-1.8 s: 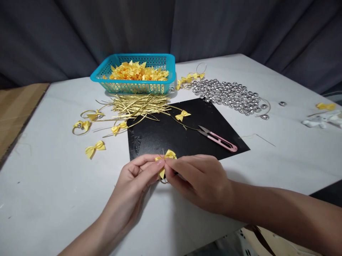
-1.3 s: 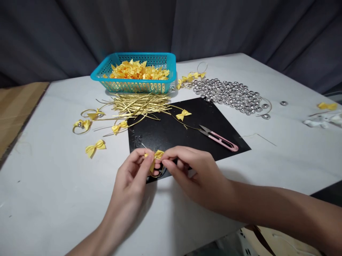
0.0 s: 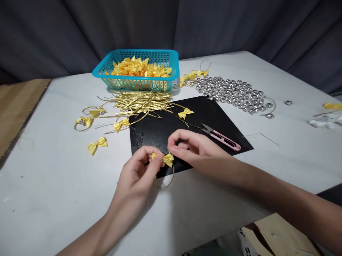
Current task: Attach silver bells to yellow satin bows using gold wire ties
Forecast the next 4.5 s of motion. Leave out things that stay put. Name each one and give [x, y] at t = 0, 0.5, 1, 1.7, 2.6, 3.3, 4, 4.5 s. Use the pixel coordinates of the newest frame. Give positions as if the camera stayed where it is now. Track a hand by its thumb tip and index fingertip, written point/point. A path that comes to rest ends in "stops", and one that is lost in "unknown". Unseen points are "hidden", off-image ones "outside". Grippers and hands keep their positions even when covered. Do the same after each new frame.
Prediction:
yellow satin bow with silver bell and gold wire loop: [165, 159] [160, 158] [157, 153] [171, 163] [162, 124] [166, 129] [170, 136] [168, 134]
left hand: [162, 153]/[163, 162] [161, 152]/[162, 159] [156, 150]/[157, 154] [170, 159]/[171, 164] [159, 120]/[162, 122] [164, 126]/[162, 130] [171, 133]/[168, 137] [168, 129]/[165, 134]
right hand: [168, 147]/[171, 151] [164, 155]/[168, 156] [176, 147]/[171, 149] [166, 151]/[165, 154] [194, 112]/[194, 124] [186, 116]/[184, 121] [170, 130]/[176, 137] [172, 129]/[177, 136]

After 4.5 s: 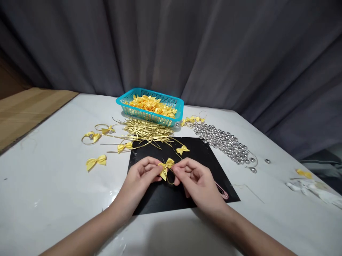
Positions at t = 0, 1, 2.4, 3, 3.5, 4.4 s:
yellow satin bow with silver bell and gold wire loop: [167, 168] [172, 175] [171, 173] [165, 181] [173, 171] [172, 173]
left hand: [167, 164]/[163, 166] [169, 172]/[167, 173] [170, 171]/[165, 172] [164, 175]/[162, 173] [168, 170]/[168, 174] [163, 170]/[164, 170]
right hand: [171, 165]/[173, 172] [177, 161]/[179, 168] [181, 164]/[177, 168] [168, 178]/[167, 171] [176, 165]/[179, 169] [175, 168]/[174, 167]

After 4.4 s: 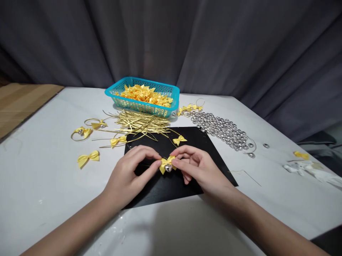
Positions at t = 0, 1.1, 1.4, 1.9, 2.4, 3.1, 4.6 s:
yellow satin bow with silver bell and gold wire loop: [167, 164] [168, 176] [168, 180] [164, 167] [166, 165] [166, 165] [163, 163]
left hand: [157, 162]/[159, 162] [158, 170]/[160, 171] [160, 174]/[162, 174] [158, 159]/[158, 166] [165, 165]/[161, 164] [166, 164]/[164, 163] [161, 158]/[158, 163]
right hand: [169, 159]/[170, 158] [166, 166]/[166, 171] [166, 173]/[170, 176] [164, 166]/[163, 163] [169, 161]/[163, 160] [167, 159]/[168, 163] [167, 160]/[169, 166]

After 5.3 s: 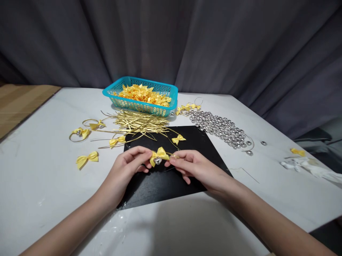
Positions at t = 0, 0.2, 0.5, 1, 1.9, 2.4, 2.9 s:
yellow satin bow with silver bell and gold wire loop: [159, 157] [156, 154] [160, 157] [153, 152] [156, 166] stops
yellow bow ornament with bell and gold ring: [80, 133] [80, 133] [80, 133] [80, 133] [80, 133] [64, 132] hidden
left hand: [154, 152]/[153, 156] [153, 150]/[150, 153] [157, 155]/[151, 152] [153, 149]/[152, 146] [148, 162]/[152, 159] [80, 131]/[78, 136] [92, 121]/[96, 124]
right hand: [167, 159]/[165, 168] [172, 154]/[170, 165] [172, 153]/[170, 153] [172, 156]/[173, 163] [170, 154]/[170, 156] [169, 150]/[172, 156] [173, 146]/[174, 152]

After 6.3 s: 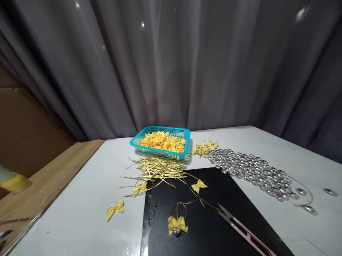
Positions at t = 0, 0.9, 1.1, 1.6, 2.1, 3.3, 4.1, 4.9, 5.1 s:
yellow satin bow with silver bell and gold wire loop: [177, 225] [177, 225] [177, 224] [183, 204] [183, 218] [174, 230] [171, 237] [175, 240] [174, 243]

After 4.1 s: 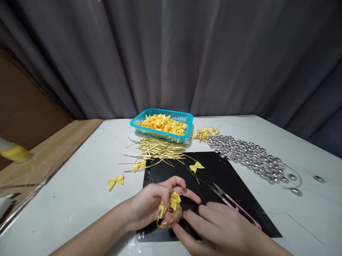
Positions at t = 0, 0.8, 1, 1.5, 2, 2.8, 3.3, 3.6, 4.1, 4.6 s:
yellow satin bow with silver bell and gold wire loop: [170, 205] [173, 207] [172, 210] [173, 192] [177, 187] [190, 199] [190, 192] [191, 195] [191, 199] [183, 189]
left hand: [167, 207]/[180, 188] [171, 208]/[193, 190] [173, 213]/[195, 190] [178, 196]/[189, 185] [183, 183]/[188, 180] [191, 189]/[192, 192] [189, 188]/[186, 192] [193, 192]/[189, 192] [197, 193]/[193, 197] [183, 180]/[181, 184]
right hand: [186, 226]/[174, 228] [187, 190]/[178, 210] [178, 202]/[177, 209] [195, 185]/[196, 194] [210, 194]/[207, 195] [197, 189]/[192, 195] [191, 196]/[189, 209] [188, 197]/[195, 217] [188, 198]/[197, 219] [191, 195]/[189, 202]

